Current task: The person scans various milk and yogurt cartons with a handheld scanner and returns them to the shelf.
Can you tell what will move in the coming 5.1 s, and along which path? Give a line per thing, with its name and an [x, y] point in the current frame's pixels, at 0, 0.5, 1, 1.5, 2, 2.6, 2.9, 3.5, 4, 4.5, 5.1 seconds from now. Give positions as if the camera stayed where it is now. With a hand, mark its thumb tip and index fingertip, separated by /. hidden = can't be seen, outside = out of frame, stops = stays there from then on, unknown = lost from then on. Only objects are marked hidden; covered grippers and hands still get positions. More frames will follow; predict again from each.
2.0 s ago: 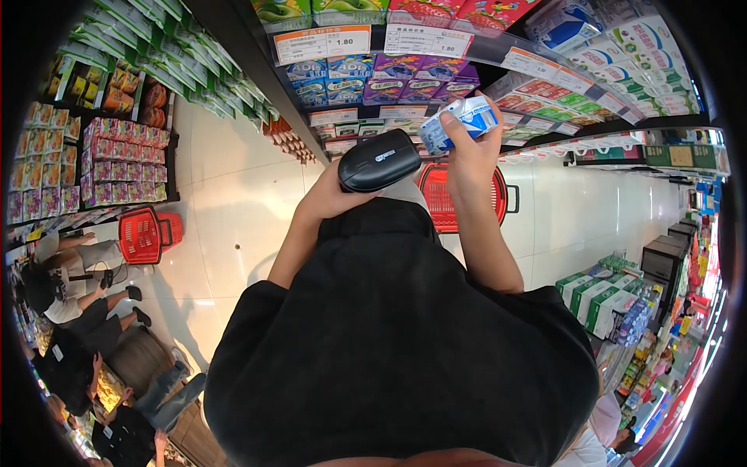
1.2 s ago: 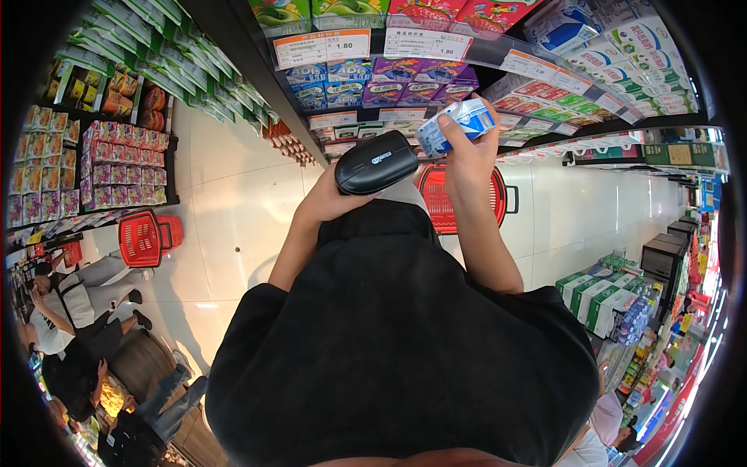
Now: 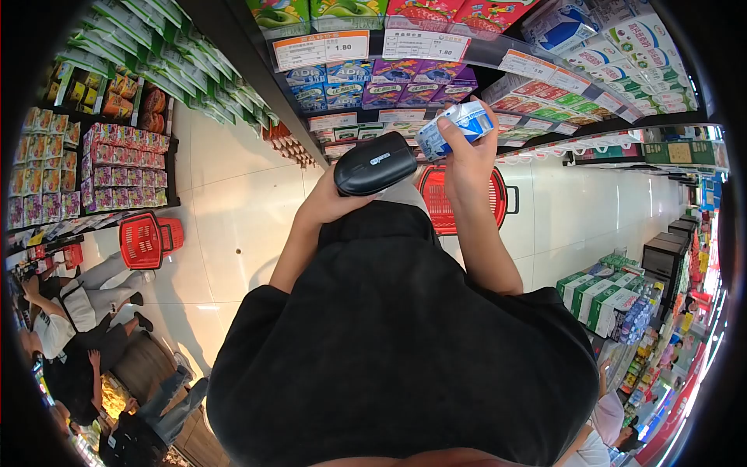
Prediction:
black handheld barcode scanner: [375, 165] [376, 166] [375, 168] [376, 168] [382, 169] [385, 172] [379, 170] [380, 162] [404, 146] [400, 135] [404, 129]
blue and white yogurt carton: [455, 128] [461, 129] [546, 90] [559, 23] outside [559, 2] [561, 3] [569, 31] stops
purple milk carton: [462, 77] [462, 77] [462, 77] [462, 77] [462, 77] [462, 77] [462, 77] [462, 77] [445, 77] [448, 95] [480, 133]
left hand: [375, 198]/[373, 157] [375, 199]/[375, 160] [376, 201]/[376, 158] [375, 202]/[375, 166] [380, 201]/[381, 166] [385, 205]/[386, 167] [379, 203]/[379, 164] [380, 195]/[375, 154] [399, 178]/[399, 142] [401, 169]/[398, 138] [401, 157]/[397, 123]
right hand: [443, 120]/[472, 102] [452, 119]/[481, 101] [547, 79]/[595, 77] [545, 4]/[585, 5] outside [561, 15]/outside [572, 25]/outside [470, 84]/[473, 56] [461, 76]/[451, 53] [459, 93]/[464, 72] [507, 125]/[479, 110]

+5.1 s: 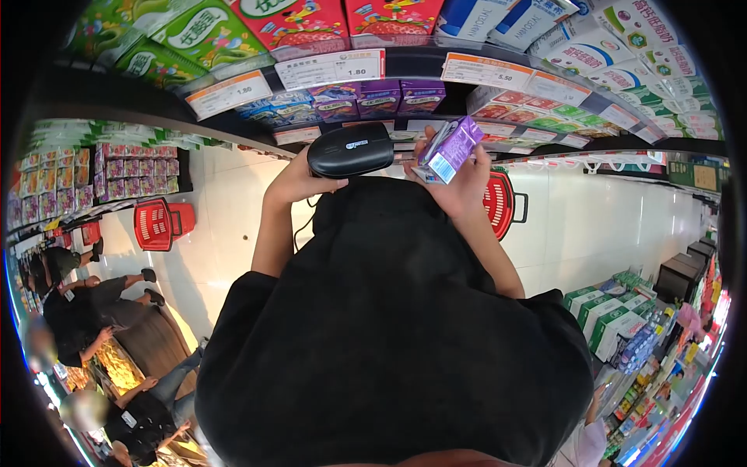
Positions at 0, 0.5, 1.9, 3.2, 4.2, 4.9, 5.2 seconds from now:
black handheld barcode scanner: [351, 151] [382, 144] [344, 142] [346, 159] [360, 147] [399, 157] [396, 161]
purple milk carton: [451, 149] [460, 117] [459, 117] hidden hidden hidden hidden
purple milk carton: [421, 97] [421, 97] [421, 97] hidden [457, 130] [481, 140] [480, 142]
left hand: [344, 183]/[346, 143] [369, 175]/[377, 137] [341, 176]/[350, 156] [340, 192]/[356, 171] [360, 181]/[363, 141] [389, 183]/[390, 160] [384, 187]/[387, 165]
right hand: [476, 144]/[444, 125] [455, 118]/[486, 106] [454, 133]/[480, 97] [386, 89]/[394, 71] [466, 144]/[475, 111] [474, 134]/[499, 130] [471, 136]/[496, 130]

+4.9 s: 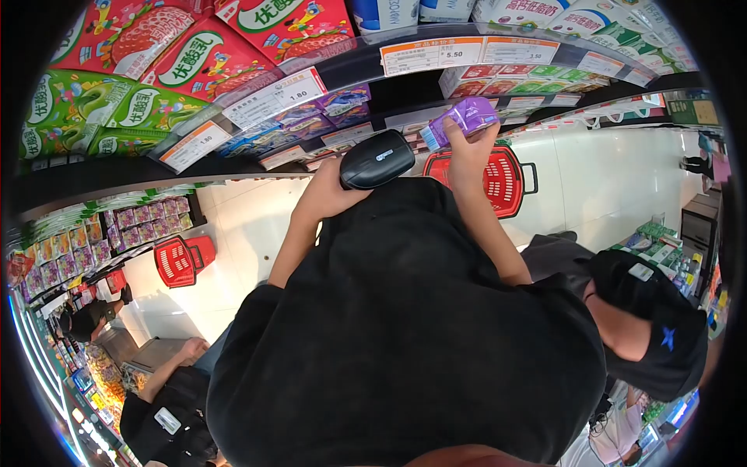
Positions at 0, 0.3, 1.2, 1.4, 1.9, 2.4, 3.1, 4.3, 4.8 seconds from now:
black handheld barcode scanner: [377, 160] [375, 166] [370, 172] [370, 171] [332, 173] [359, 197] [370, 179] [361, 183] [359, 178]
purple milk carton: [460, 123] [460, 125] [456, 129] [453, 130] [400, 87] [384, 100] stops
left hand: [372, 188]/[370, 165] [368, 194]/[368, 171] [358, 203]/[364, 170] [362, 200]/[363, 174] [333, 202]/[330, 178] [356, 222]/[356, 199] [366, 210]/[368, 173] [359, 211]/[358, 177] [358, 206]/[357, 171]
right hand: [448, 119]/[475, 108] [446, 122]/[473, 109] [443, 127]/[470, 114] [438, 130]/[467, 114] [374, 105]/[410, 60] [395, 64]/[390, 62] [386, 77]/[384, 68] [423, 113]/[421, 102] [417, 112]/[418, 96]

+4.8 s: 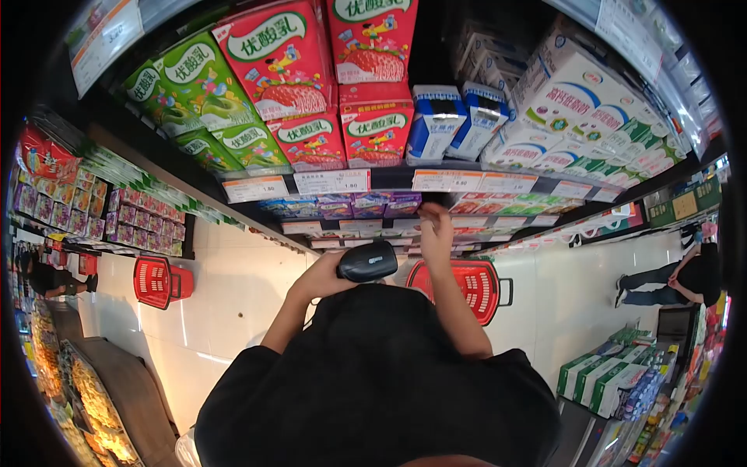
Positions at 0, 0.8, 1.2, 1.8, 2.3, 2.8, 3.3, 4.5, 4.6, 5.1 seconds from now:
black handheld barcode scanner: [366, 262] [365, 260] [364, 261] [363, 259] [370, 259] [372, 257] [361, 257] [380, 269] stops
blue and white yogurt carton: [434, 124] [434, 124] [434, 124] [434, 124] [434, 124] [434, 124] [441, 131] [437, 243] stops
left hand: [360, 283]/[366, 255] [354, 282]/[362, 253] [355, 282]/[361, 254] [356, 278]/[362, 252] [362, 279]/[367, 252] [361, 278]/[368, 250] [350, 279]/[356, 251] [371, 293]/[376, 268] [369, 294]/[374, 268] [367, 294]/[373, 263]
right hand: [422, 219]/[425, 206] [415, 224]/[417, 212] [415, 224]/[417, 211] [426, 262]/[425, 259] [433, 312]/[427, 314] [479, 188]/[491, 160] [403, 154]/[445, 93] [429, 241]/[440, 229] stops

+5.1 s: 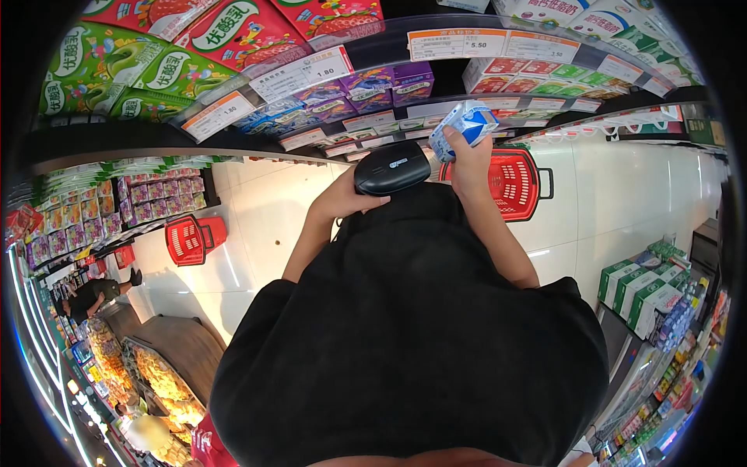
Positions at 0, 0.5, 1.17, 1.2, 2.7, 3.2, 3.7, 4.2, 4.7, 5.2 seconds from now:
black handheld barcode scanner: [392, 169] [386, 165] [383, 162] [384, 162] [385, 159] [385, 158] [374, 159] stops
blue and white yogurt carton: [462, 130] [457, 129] [450, 135] [450, 135] [435, 136] [435, 135] [443, 130] [453, 128] [452, 128] [492, 124]
left hand: [385, 202]/[388, 163] [381, 199]/[384, 161] [379, 195]/[381, 160] [379, 195]/[381, 160] [381, 192]/[384, 160] [382, 191]/[384, 162] [371, 192]/[380, 155] [370, 193]/[376, 156] [370, 193]/[375, 156] [375, 189]/[381, 161]
right hand: [447, 129]/[461, 114] [448, 128]/[455, 113] [468, 123]/[443, 113] [468, 123]/[442, 114] [451, 129]/[440, 110] [453, 124]/[439, 110] [461, 118]/[447, 106] [444, 123]/[452, 108] [443, 124]/[449, 109] [450, 131]/[505, 75]

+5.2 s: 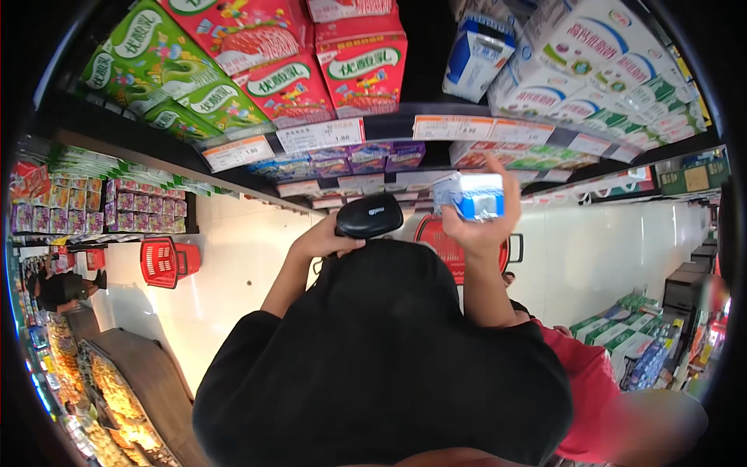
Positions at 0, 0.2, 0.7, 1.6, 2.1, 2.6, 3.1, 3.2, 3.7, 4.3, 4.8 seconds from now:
black handheld barcode scanner: [369, 217] [375, 219] [367, 220] [361, 228] [367, 224] [379, 213] [375, 216] [375, 217] [369, 216] [373, 218] [382, 226]
blue and white yogurt carton: [477, 58] [477, 58] [477, 58] [477, 58] [477, 58] [478, 66] [478, 74] [480, 94] [480, 206] [438, 203] [444, 198]
blue and white yogurt carton: [470, 196] [507, 154] [436, 64] [431, 67] [423, 64] [431, 62] stops
left hand: [363, 244]/[369, 220] [367, 245]/[374, 213] [363, 246]/[365, 228] [358, 254]/[361, 236] [360, 255]/[366, 227] [368, 243]/[374, 213] [370, 246]/[373, 221] [370, 247]/[374, 218] [364, 244]/[370, 215] [369, 248]/[371, 218] [376, 254]/[378, 220]
right hand: [437, 202]/[486, 159] [467, 178]/[577, 176] [414, 86]/[450, 21] [444, 66]/[438, 28] [431, 50]/[418, 12] [475, 46]/outside [503, 105]/[499, 39] [502, 131]/[504, 71] [522, 190]/[495, 164] [450, 190]/[429, 190] [431, 198]/[442, 183]

